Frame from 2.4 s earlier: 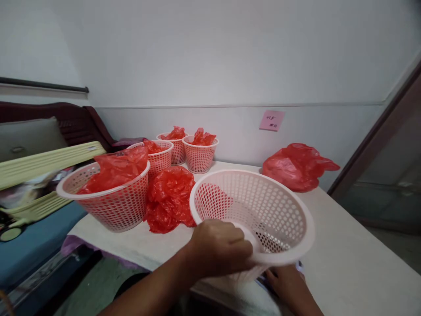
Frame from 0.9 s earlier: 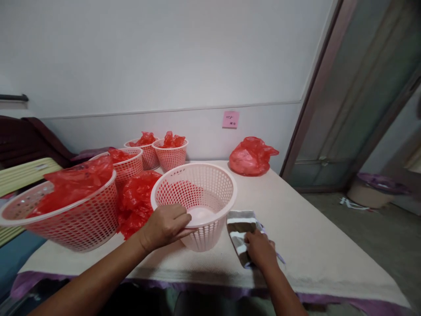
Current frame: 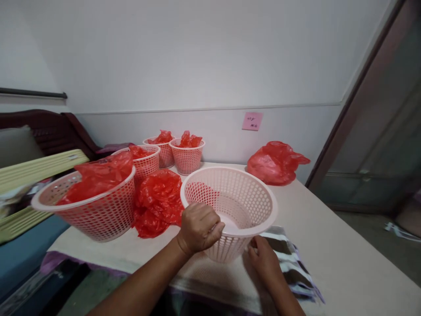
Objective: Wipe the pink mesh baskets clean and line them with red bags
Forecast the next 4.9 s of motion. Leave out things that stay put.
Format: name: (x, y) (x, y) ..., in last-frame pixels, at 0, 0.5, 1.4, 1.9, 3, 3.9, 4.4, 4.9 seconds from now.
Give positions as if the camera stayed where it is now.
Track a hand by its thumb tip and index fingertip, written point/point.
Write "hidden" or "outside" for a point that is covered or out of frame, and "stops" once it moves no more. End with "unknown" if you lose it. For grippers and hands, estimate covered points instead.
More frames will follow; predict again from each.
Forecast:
left hand: (222, 223)/(217, 228) (234, 220)/(227, 228) (186, 229)/(187, 222) (185, 227)/(183, 228) (180, 248)/(182, 237) (188, 256)/(187, 238) (183, 229)/(185, 220) (175, 219)/(174, 211)
right hand: (251, 246)/(247, 238) (245, 241)/(246, 238) (242, 249)/(243, 246) (243, 249)/(243, 247) (244, 254)/(242, 257) (242, 260)/(239, 263) stops

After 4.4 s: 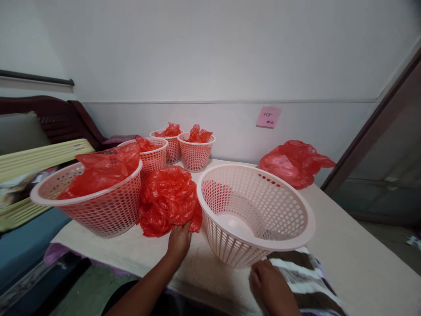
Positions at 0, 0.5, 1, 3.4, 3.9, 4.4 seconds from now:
red plastic bag: (170, 193) (169, 192) (169, 191) hidden outside outside
left hand: (190, 230)/(193, 221) (184, 220)/(182, 211) (173, 213)/(171, 206) outside unknown

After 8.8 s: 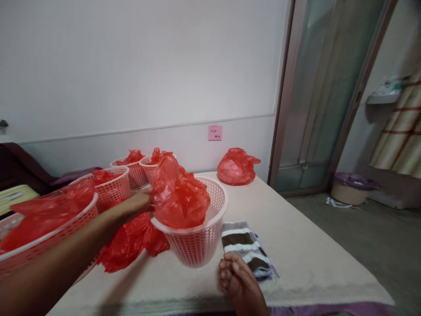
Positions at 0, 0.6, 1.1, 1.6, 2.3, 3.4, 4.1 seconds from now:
pink mesh basket: (192, 224) (192, 224) (192, 224) (192, 224) (191, 221) (182, 250) (176, 255)
red plastic bag: (179, 197) (202, 192) (198, 188) (196, 203) (185, 207) (189, 260) (183, 263)
left hand: (167, 201)/(172, 192) (198, 210)/(193, 200) (193, 205)/(193, 204) (181, 210)/(181, 206) (187, 249)/(183, 238) outside outside
right hand: (233, 263)/(227, 258) (227, 262)/(222, 258) (230, 261)/(225, 257) (226, 261)/(221, 258) (226, 263)/(222, 260) (222, 249)/(232, 230) (211, 270)/(222, 257)

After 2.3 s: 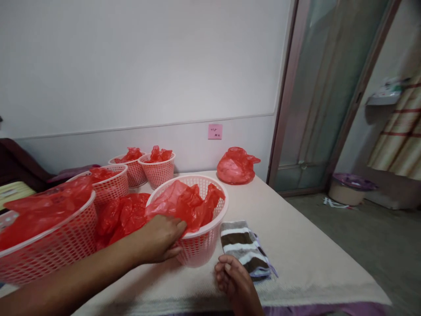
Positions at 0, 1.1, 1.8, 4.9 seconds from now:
pink mesh basket: (191, 221) (182, 251) (175, 255) (167, 274)
red plastic bag: (185, 206) (188, 261) (183, 264) (170, 283)
left hand: (186, 249)/(182, 238) outside outside unknown
right hand: (226, 264)/(222, 261) (223, 250)/(233, 231) (212, 272)/(223, 258) (226, 281)/(211, 258)

